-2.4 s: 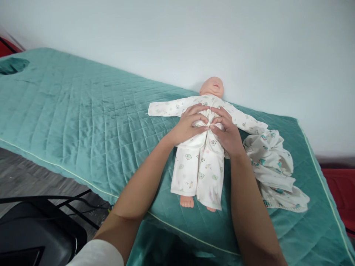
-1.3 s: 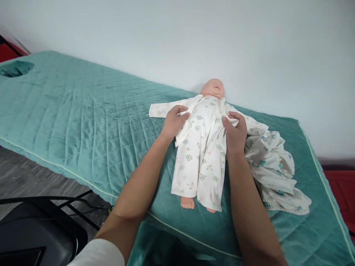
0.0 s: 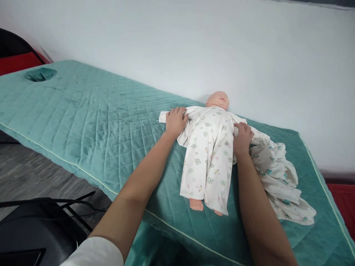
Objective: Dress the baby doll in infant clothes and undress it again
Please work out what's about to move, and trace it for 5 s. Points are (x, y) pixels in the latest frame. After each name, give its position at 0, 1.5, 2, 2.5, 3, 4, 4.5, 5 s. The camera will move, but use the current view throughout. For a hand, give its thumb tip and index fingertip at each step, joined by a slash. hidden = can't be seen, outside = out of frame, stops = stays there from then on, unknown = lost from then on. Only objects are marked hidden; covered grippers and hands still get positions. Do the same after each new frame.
baby doll: (213, 134) (212, 137) (220, 135) (216, 137) (215, 137) (210, 136) (205, 134) (203, 133)
white baby shirt with pale print: (194, 120) (187, 131) (189, 131) (188, 132) (188, 131) (237, 129) (237, 138) (236, 140)
left hand: (186, 115)/(187, 110) (186, 114)/(187, 109) (179, 114)/(183, 113) (179, 114)/(182, 106) (184, 117)/(187, 108) (239, 117)/(235, 120) (237, 126)/(236, 125) (234, 124)/(235, 125)
right hand: (234, 134)/(234, 125) (190, 118)/(188, 113) (200, 114)/(200, 112) (194, 115)/(193, 111) (235, 117)/(234, 112) (237, 130)/(243, 122) (238, 130)/(245, 122) (245, 131)/(249, 123)

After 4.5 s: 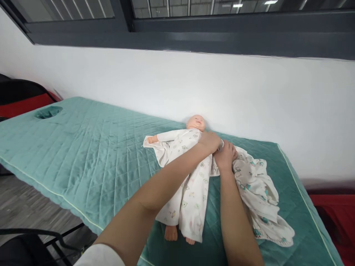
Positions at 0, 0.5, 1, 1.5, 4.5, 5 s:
baby doll: (190, 154) (188, 152) (183, 150) (181, 153) stops
white baby shirt with pale print: (216, 157) (217, 159) (216, 159) (215, 161) (206, 166) (206, 166)
left hand: (214, 145)/(214, 145) (211, 144)/(213, 144) (202, 136)/(206, 138) (200, 141)/(203, 142) outside unknown
right hand: (216, 148)/(222, 141) (222, 149)/(225, 141) (232, 152)/(235, 143) (234, 146)/(239, 145) (209, 171)/(209, 164) (207, 171)/(206, 166)

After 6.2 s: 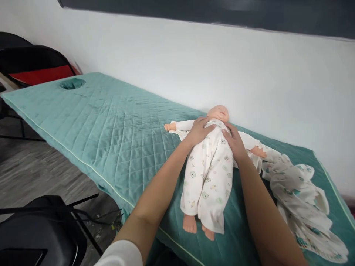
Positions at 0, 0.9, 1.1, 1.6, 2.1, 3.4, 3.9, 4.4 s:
white baby pants with pale print: (210, 176) (206, 180) (205, 181) (205, 179) (205, 180) (204, 175) (210, 181) (204, 184)
left hand: (215, 125)/(214, 122) (217, 137)/(214, 136) (208, 137)/(209, 136) (186, 150)/(187, 149) (187, 160)/(190, 160) (192, 151)/(195, 150) (194, 186)/(193, 178) (191, 183)/(194, 175)
right hand: (223, 129)/(224, 124) (224, 137)/(226, 144) (229, 149)/(230, 157) (230, 166)/(230, 168) (229, 164)/(229, 162) (218, 171)/(227, 176) (225, 177)/(230, 180) (202, 226)/(217, 200)

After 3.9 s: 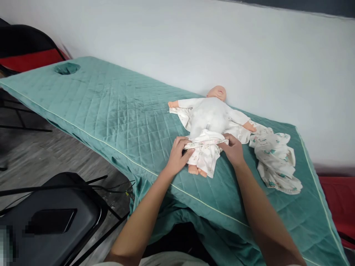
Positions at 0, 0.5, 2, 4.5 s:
white baby pants with pale print: (205, 151) (200, 156) hidden (166, 144)
right hand: (217, 143)/(221, 145) (199, 178)/(211, 160) unknown

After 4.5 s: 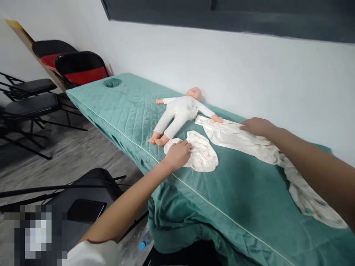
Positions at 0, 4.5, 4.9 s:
white baby shirt with pale print: hidden (61, 238) (120, 197)
white baby pants with pale print: (195, 153) (59, 249) (80, 224)
left hand: (190, 153)/(192, 150) (96, 234)/(98, 224) (166, 242)/(180, 231)

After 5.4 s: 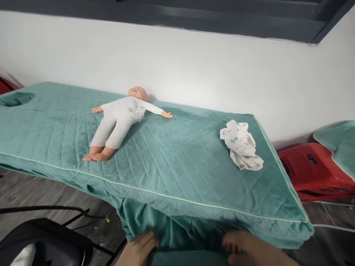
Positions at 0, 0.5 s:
white baby shirt with teal print: (243, 151) (237, 146)
left hand: (149, 246)/(165, 242) (188, 147)/(191, 145)
right hand: (232, 256)/(225, 254) (237, 148)/(244, 143)

